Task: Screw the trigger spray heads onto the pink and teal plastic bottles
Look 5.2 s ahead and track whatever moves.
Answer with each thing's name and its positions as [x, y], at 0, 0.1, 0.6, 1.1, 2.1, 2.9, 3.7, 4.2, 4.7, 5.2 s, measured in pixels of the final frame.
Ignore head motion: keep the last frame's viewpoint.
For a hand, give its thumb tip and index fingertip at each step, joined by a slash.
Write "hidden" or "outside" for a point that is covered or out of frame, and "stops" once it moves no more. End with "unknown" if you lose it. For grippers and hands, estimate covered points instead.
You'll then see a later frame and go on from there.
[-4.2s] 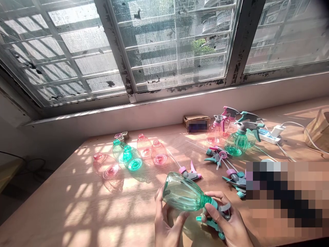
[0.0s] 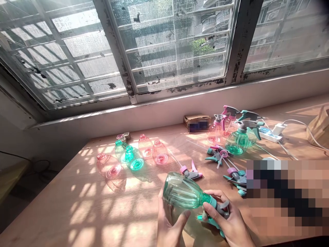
teal plastic bottle: [184, 191] [182, 193] [181, 193] [183, 193] [180, 198] [180, 198] [182, 197] [181, 197] [180, 198] [179, 198]
teal and grey trigger spray head: [217, 213] [216, 214] [216, 214] [217, 214] [216, 218] [215, 219] [218, 218] [218, 218] [216, 218] [214, 219]
left hand: [185, 207]/[166, 182] [183, 206]/[165, 183] [186, 208]/[163, 184] [188, 206]/[167, 185] [177, 214]/[165, 188] [176, 214]/[163, 186] [178, 209]/[166, 187] [178, 210]/[165, 186] [173, 208]/[163, 186] [173, 207]/[161, 184]
right hand: [203, 201]/[203, 197] [202, 204]/[202, 199] [202, 204]/[202, 198] [204, 202]/[203, 197] [200, 211]/[199, 206] [199, 212]/[198, 209] [202, 208]/[202, 205] [201, 210]/[201, 204] [200, 211]/[201, 205] [198, 211]/[200, 205]

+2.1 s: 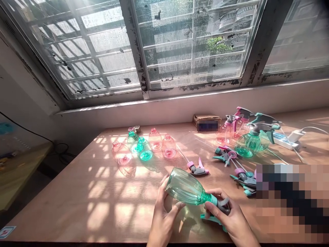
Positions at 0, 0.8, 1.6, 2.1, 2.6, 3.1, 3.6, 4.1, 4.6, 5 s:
left hand: [183, 200]/[172, 177] [183, 199]/[171, 175] [184, 196]/[173, 177] [184, 196]/[172, 176] [180, 194]/[171, 175] [180, 193]/[168, 174] [183, 197]/[170, 174] [186, 200]/[170, 173] unknown

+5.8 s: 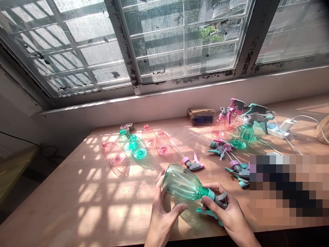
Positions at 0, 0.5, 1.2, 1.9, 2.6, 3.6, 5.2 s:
left hand: [182, 199]/[165, 172] [181, 197]/[166, 172] [178, 195]/[165, 173] [172, 191]/[163, 173] [175, 193]/[164, 173] [177, 193]/[166, 172] [180, 197]/[166, 173]

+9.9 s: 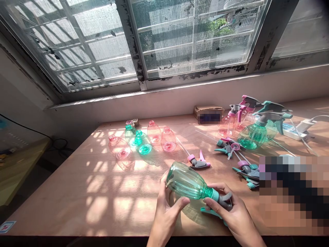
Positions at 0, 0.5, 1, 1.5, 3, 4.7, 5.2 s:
teal plastic bottle: [187, 182] [187, 182] [189, 179] [189, 180] [190, 178] [180, 243] [257, 181]
teal and grey trigger spray head: [221, 203] [221, 203] [223, 203] [222, 203] [222, 204] outside outside
left hand: [188, 195]/[171, 166] [191, 199]/[172, 169] [185, 192]/[172, 169] [181, 186]/[174, 171] [185, 188]/[171, 172] outside/[166, 206] [201, 204]/[195, 178]
right hand: [205, 196]/[205, 192] [205, 196]/[206, 191] [207, 194]/[207, 190] [206, 194]/[207, 190] [205, 194]/[207, 193] [247, 234]/[210, 227] unknown

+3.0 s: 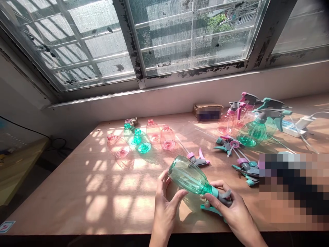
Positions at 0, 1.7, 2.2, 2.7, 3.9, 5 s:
teal plastic bottle: [189, 176] [179, 241] [256, 178] [309, 135] [281, 137] [281, 137]
teal and grey trigger spray head: [221, 202] outside outside outside [310, 121] [310, 121]
teal plastic bottle: [142, 141] [142, 141] [142, 141] [142, 141] [142, 141] [150, 159]
left hand: [184, 186]/[170, 170] outside/[164, 204] [199, 202]/[194, 176] [192, 191]/[190, 176] [193, 193]/[193, 180] [154, 156]/[148, 146]
right hand: [204, 191]/[206, 191] [246, 231]/[208, 225] unknown

